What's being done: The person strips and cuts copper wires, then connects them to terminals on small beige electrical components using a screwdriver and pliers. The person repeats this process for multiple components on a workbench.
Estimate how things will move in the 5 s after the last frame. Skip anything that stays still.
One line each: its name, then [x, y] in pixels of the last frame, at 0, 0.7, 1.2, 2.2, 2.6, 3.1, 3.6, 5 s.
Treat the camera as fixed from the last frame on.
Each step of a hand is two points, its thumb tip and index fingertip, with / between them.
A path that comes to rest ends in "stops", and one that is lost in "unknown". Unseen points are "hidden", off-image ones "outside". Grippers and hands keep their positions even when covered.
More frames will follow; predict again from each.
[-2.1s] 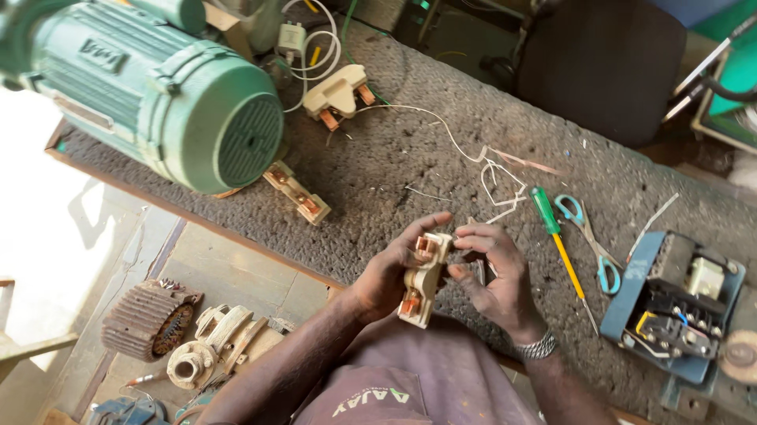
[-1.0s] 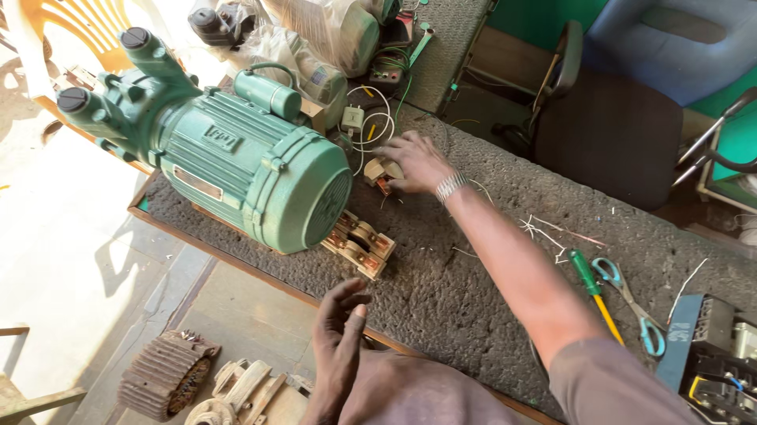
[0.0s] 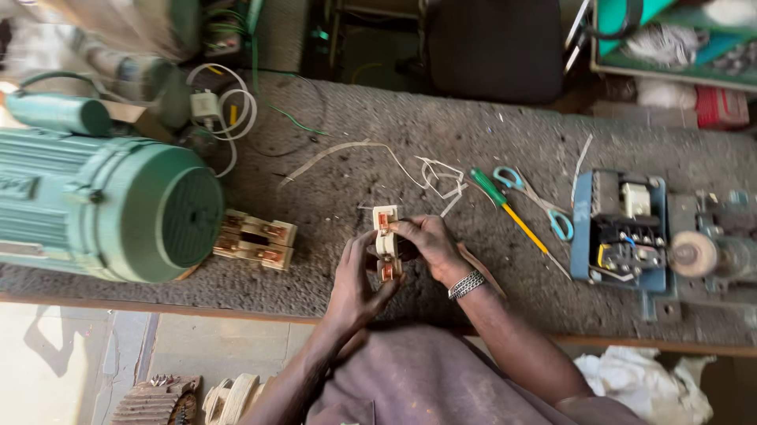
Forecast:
beige ceramic fuse carrier: [387, 242] [407, 252] stops
long white wire with stripped end: [367, 143] [367, 143] [367, 143] [367, 143] [367, 143] [362, 165] [377, 193] [250, 240]
left hand: [399, 282]/[375, 228] [413, 290]/[405, 238] [406, 287]/[394, 235] [402, 286]/[396, 235] [407, 284]/[396, 233] [426, 256]/[405, 209] [383, 259]/[370, 267] [416, 259]/[397, 240]
right hand: [391, 222]/[388, 225] [458, 267]/[471, 257] [427, 252]/[418, 236] [426, 252]/[417, 236] [448, 238]/[442, 226] [455, 214]/[456, 207] [440, 199]/[440, 199] [415, 236]/[414, 236]

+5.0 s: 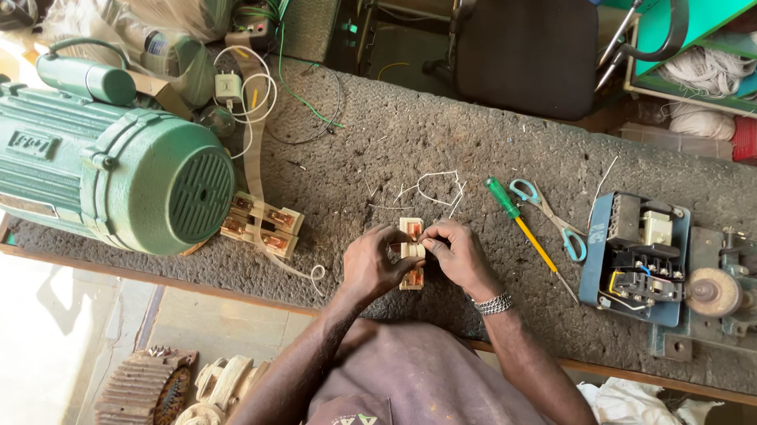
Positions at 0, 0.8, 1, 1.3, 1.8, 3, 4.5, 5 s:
beige ceramic fuse carrier: [412, 253] [413, 250] [414, 252] [415, 250] [411, 252] [408, 236] [390, 232] [391, 231]
long white wire with stripped end: [258, 224] [398, 325] [375, 343] [369, 313] [274, 299] [275, 304] [231, 282] [287, 197]
green and yellow screwdriver: [526, 231] [526, 231] [526, 231] [526, 231] [526, 231] [547, 215] [506, 247] [501, 240]
left hand: [420, 263]/[403, 241] [424, 258]/[394, 217] [424, 260]/[399, 231] [425, 261]/[413, 235] [419, 261]/[414, 237] [398, 251]/[405, 229] [384, 236]/[393, 225] [388, 236]/[397, 223]
right hand: [422, 240]/[421, 240] [410, 236]/[411, 220] [409, 232]/[411, 223] [415, 230]/[415, 223] [424, 238]/[409, 216] [570, 248]/[549, 234] [509, 258]/[489, 243] [515, 239]/[500, 232]

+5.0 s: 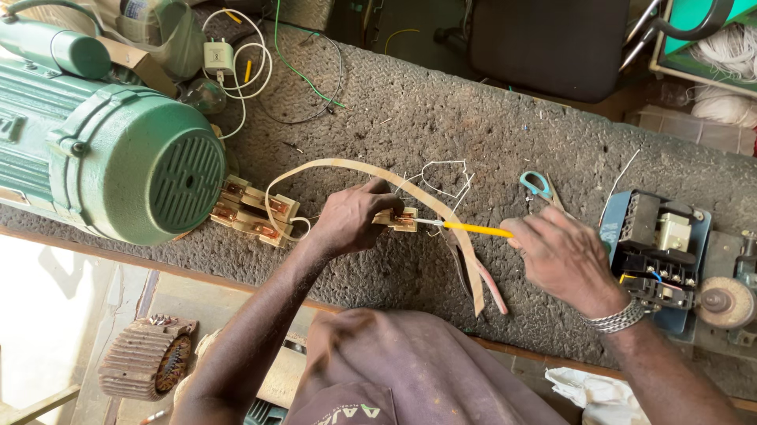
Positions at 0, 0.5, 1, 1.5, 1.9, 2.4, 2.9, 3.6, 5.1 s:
long white wire with stripped end: [284, 177] [223, 154] [306, 235] [328, 199] [213, 219] [226, 157] [267, 126] [227, 135] [271, 124]
green and yellow screwdriver: [506, 234] [507, 226] [511, 222] [512, 230] [512, 229] [508, 228] [507, 226] [508, 220] [556, 225]
left hand: [388, 224]/[398, 210] [388, 221]/[400, 210] [393, 217]/[403, 209] [394, 224]/[397, 206] [394, 214]/[391, 218] [397, 211]/[401, 208] [390, 221]/[401, 210] [395, 217]/[403, 206] [375, 242]/[366, 226]
right hand: [520, 233]/[506, 225] [493, 230]/[512, 224] [496, 218]/[510, 222] [521, 228]/[498, 230] [505, 224]/[499, 231] [496, 222]/[496, 228] [486, 225]/[494, 222] [500, 211]/[490, 223] [511, 216]/[516, 202]

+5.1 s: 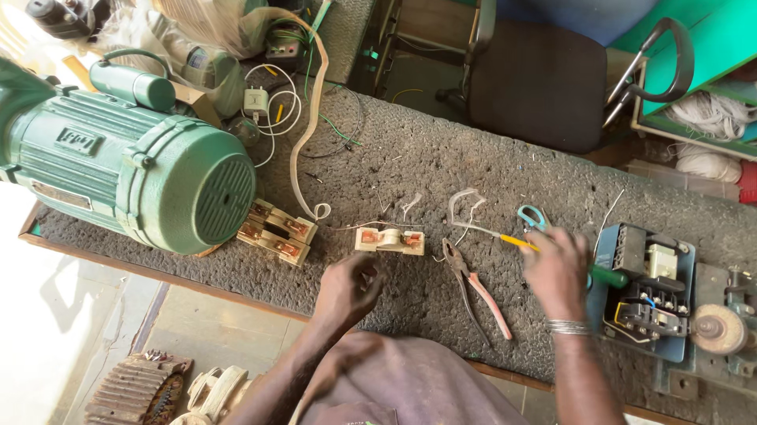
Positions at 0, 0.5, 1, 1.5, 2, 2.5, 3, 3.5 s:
beige ceramic fuse carrier: [389, 241] [390, 249] [395, 257] [396, 261] [395, 258] [395, 257] [392, 256] [389, 258]
long white wire with stripped end: [293, 159] [346, 127] [346, 136] [341, 139] [344, 139] [365, 133] [362, 123] [401, 113]
left hand: [382, 271]/[374, 256] [398, 252]/[375, 224] [398, 263]/[391, 244] [400, 265]/[395, 245] [400, 266]/[394, 245] [400, 266]/[396, 243] [397, 263]/[395, 242] [402, 271]/[387, 243]
right hand: [511, 249]/[515, 236] [387, 279]/[402, 254] [384, 295]/[395, 245] [387, 294]/[401, 247] [384, 296]/[400, 247] [385, 295]/[402, 247] [386, 294]/[399, 247] [526, 227]/[514, 238]

